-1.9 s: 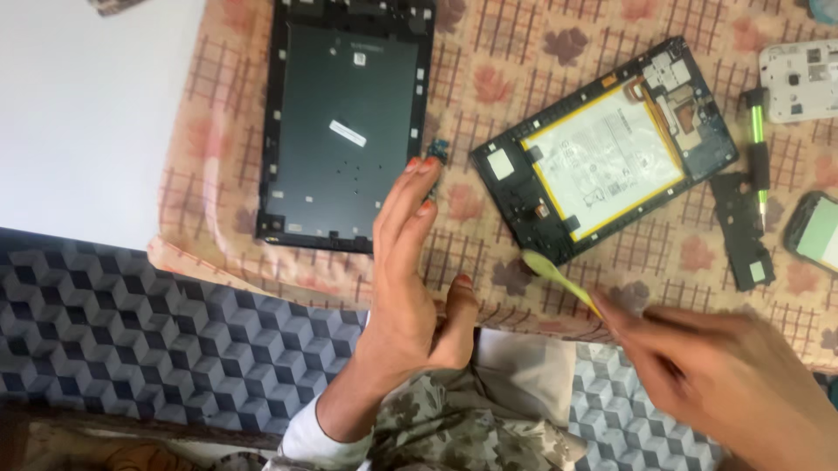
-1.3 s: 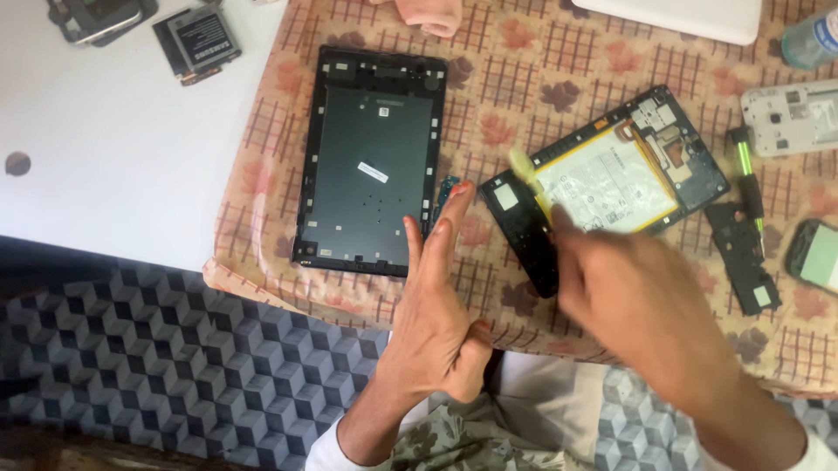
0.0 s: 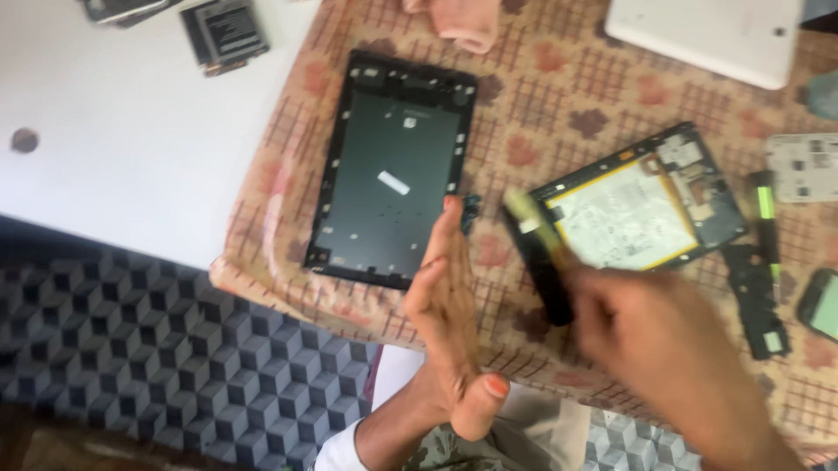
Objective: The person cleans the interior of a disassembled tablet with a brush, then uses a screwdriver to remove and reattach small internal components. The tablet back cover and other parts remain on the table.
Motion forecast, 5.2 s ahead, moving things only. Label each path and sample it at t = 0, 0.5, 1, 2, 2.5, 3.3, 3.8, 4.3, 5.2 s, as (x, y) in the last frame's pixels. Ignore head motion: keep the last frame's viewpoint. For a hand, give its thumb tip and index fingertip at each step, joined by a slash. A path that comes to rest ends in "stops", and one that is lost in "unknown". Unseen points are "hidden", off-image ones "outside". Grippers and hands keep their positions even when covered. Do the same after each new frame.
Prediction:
yellow-green toothbrush: (549, 239) (563, 261) (572, 300) (577, 279) (543, 311) (568, 302) (575, 309) (568, 298) (599, 327)
left hand: (500, 369)/(439, 250) (534, 349)/(471, 217) (511, 308)/(476, 197) (528, 316)/(486, 204) (581, 373)/(514, 229) (578, 356)/(513, 235) (575, 333)/(513, 241) (577, 360)/(515, 242) (573, 320)/(525, 227)
right hand: (577, 300)/(577, 294) (593, 349)/(595, 331) (613, 372)/(611, 363) (597, 361)/(594, 322) (583, 387)/(570, 342) (594, 375)/(588, 339) (604, 373)/(592, 333) (598, 373)/(589, 323) (622, 400)/(610, 373)

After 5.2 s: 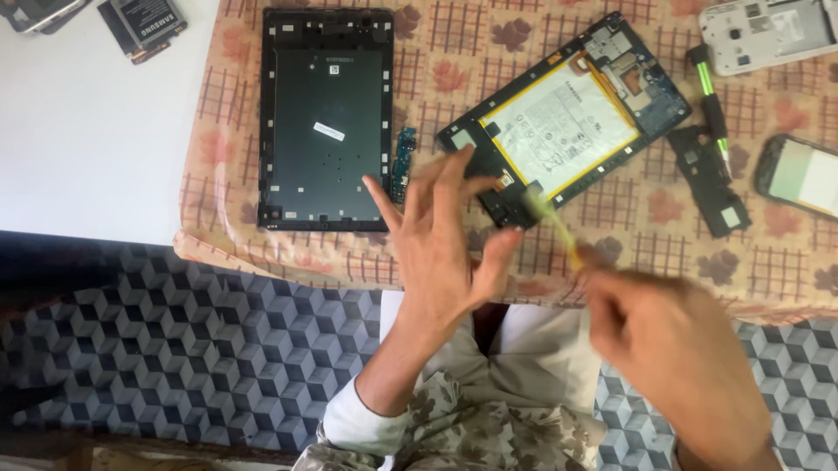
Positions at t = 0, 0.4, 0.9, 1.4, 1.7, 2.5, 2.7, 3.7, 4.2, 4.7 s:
yellow-green toothbrush: (564, 239) (688, 212) (551, 253) (539, 256) (532, 252) (486, 179) (483, 186) (536, 229) (490, 174) (517, 136)
opened tablet with exposed battery: (564, 123) (564, 134) (569, 134) (564, 126) (571, 121) (566, 111) (558, 115) (563, 111) (568, 112) (569, 103)
left hand: (517, 225)/(463, 148) (495, 188)/(450, 133) (492, 194)/(442, 138) (491, 184)/(458, 76) (483, 189)/(492, 87) (455, 146)/(453, 85) (430, 147)/(445, 88) (439, 144)/(468, 100) (421, 167)/(453, 87) (418, 161)/(465, 88)
right hand: (594, 303)/(581, 282) (683, 258)/(684, 216) (585, 290)/(580, 263) (574, 281)/(574, 281) (565, 288)/(544, 255) (515, 242)/(502, 197) (523, 250)/(503, 203) (610, 272)/(554, 235) (529, 237)/(507, 195) (531, 212)/(519, 174)

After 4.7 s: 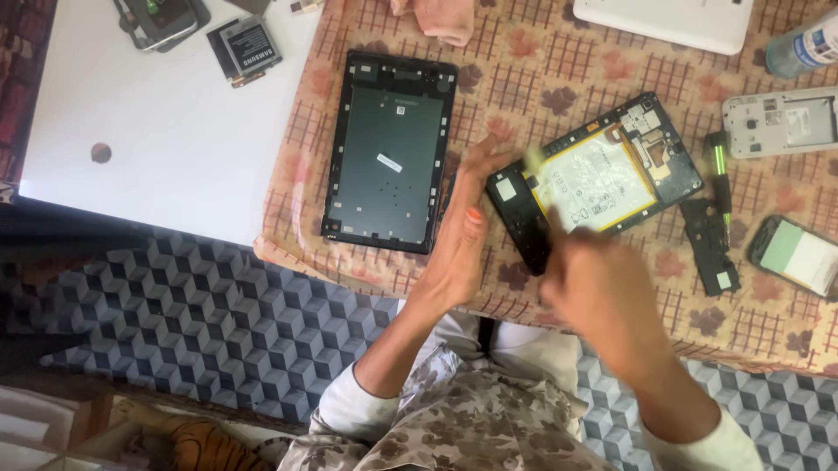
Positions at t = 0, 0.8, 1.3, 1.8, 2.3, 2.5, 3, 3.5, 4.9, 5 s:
yellow-green toothbrush: (545, 194) (533, 278) (540, 264) (579, 285) (557, 279) (551, 277) (547, 301) (637, 278) (542, 196) (586, 153)
left hand: (467, 219)/(507, 154) (536, 211)/(515, 155) (513, 214)/(516, 155) (522, 214)/(503, 154) (517, 236)/(521, 165) (512, 234)/(517, 161) (515, 237)/(513, 163) (513, 237)/(517, 171) (511, 233)/(473, 163) (514, 230)/(470, 163)
right hand: (548, 261)/(542, 226) (555, 334)/(541, 295) (556, 335)/(545, 291) (588, 345)/(579, 325) (569, 343)/(562, 331) (563, 337)/(555, 315) (576, 367)/(563, 340) (630, 331)/(626, 314) (561, 246)/(559, 246) (586, 225)/(585, 235)

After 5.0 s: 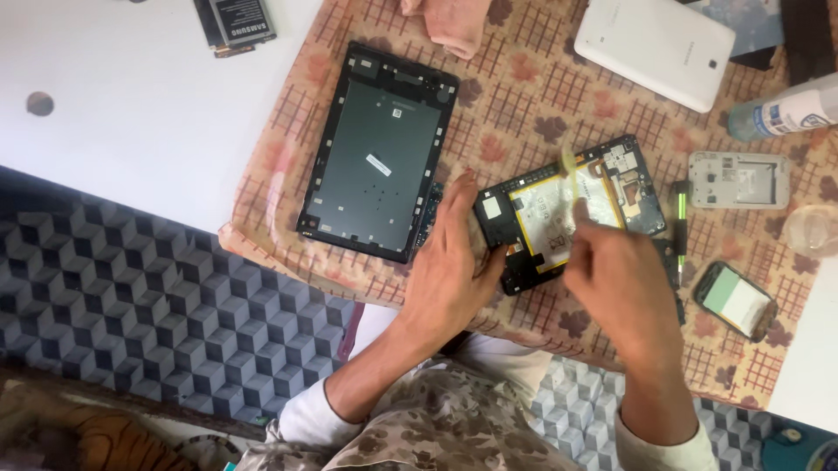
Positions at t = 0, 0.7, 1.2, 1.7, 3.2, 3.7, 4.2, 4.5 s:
yellow-green toothbrush: (574, 186) (607, 167) (675, 254) (658, 250) (628, 244) stops
small blue circuit board: (427, 216) (427, 216) (427, 216) (427, 216) (427, 216) (470, 237) (512, 258) (513, 269)
black plastic speaker cover: (672, 268) (672, 268) (672, 268) hidden (669, 265) (601, 244) stops
left hand: (501, 252)/(467, 185) (500, 255)/(466, 189) (467, 238)/(453, 198) (517, 250)/(516, 216) (409, 224)/(404, 203) (424, 226)/(456, 187) (511, 254)/(518, 234) (498, 246)/(496, 226)
right hand: (567, 253)/(564, 261) (580, 231)/(588, 231) (660, 290)/(649, 264) (663, 292)/(679, 274) (679, 299)/(687, 292) (613, 264)/(643, 253) (523, 284)/(544, 259) (519, 289)/(534, 267)

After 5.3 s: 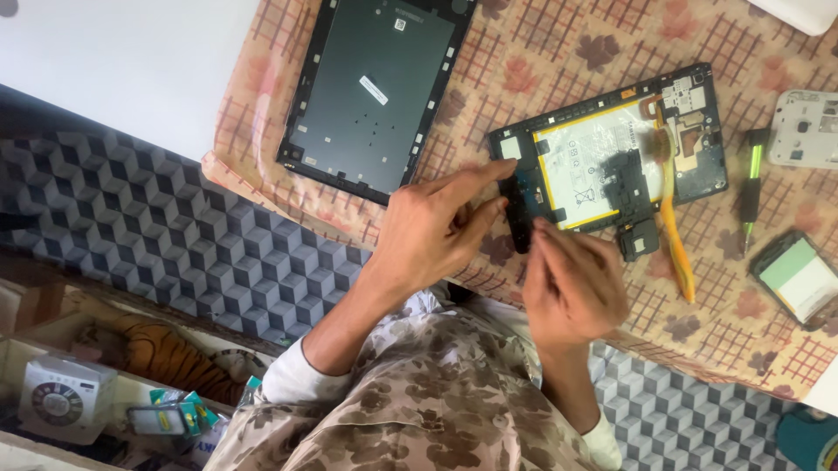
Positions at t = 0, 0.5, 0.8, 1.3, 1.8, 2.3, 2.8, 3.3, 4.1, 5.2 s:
small blue circuit board: (528, 196) (531, 235) (513, 200) (498, 215) (512, 209) (511, 198) (511, 197) (515, 205) (516, 205) (518, 211)
left hand: (498, 206)/(506, 163) (515, 275)/(517, 259) (508, 248)/(497, 251) (482, 226)/(476, 179) (496, 204)/(507, 170) (488, 187)/(503, 151) (494, 189)/(500, 142) (503, 180)/(487, 106) (499, 178)/(493, 123) (518, 203)/(509, 117)
right hand: (535, 228)/(542, 221) (537, 227)/(582, 202) (521, 194)/(535, 175) (518, 235)/(525, 223) (513, 238)/(519, 230) (517, 242)/(518, 228) (510, 241)/(513, 219) (525, 249)/(532, 214) (544, 261)/(547, 213) (561, 264)/(563, 221)

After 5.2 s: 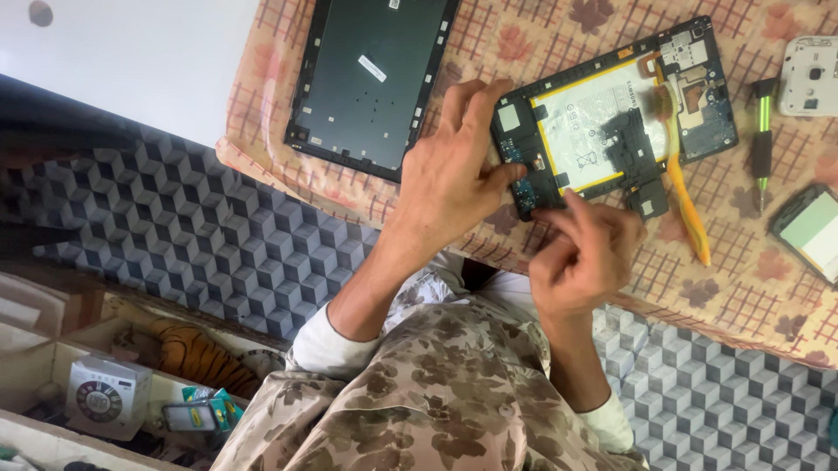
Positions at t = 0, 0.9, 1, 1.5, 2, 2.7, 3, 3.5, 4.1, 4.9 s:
green and black screwdriver: (763, 144) (763, 144) (763, 144) (763, 144) (763, 144) outside (718, 229) (620, 195) (589, 193) (592, 205)
left hand: (517, 171)/(501, 83) (514, 179)/(506, 83) (518, 176)/(510, 79) (500, 135)/(486, 69) (512, 159)/(492, 82) (520, 247)/(518, 174) (472, 271)/(439, 193) (528, 244)/(507, 126) (535, 220)/(502, 108) (524, 221)/(496, 108)
right hand: (565, 230)/(562, 184) (585, 239)/(582, 196) (599, 238)/(604, 195) (566, 229)/(546, 197) (640, 225)/(642, 195) (776, 195)/(797, 184) (659, 212)/(671, 199) (577, 197)/(676, 180) (553, 190)/(670, 192) (565, 192)/(693, 195)

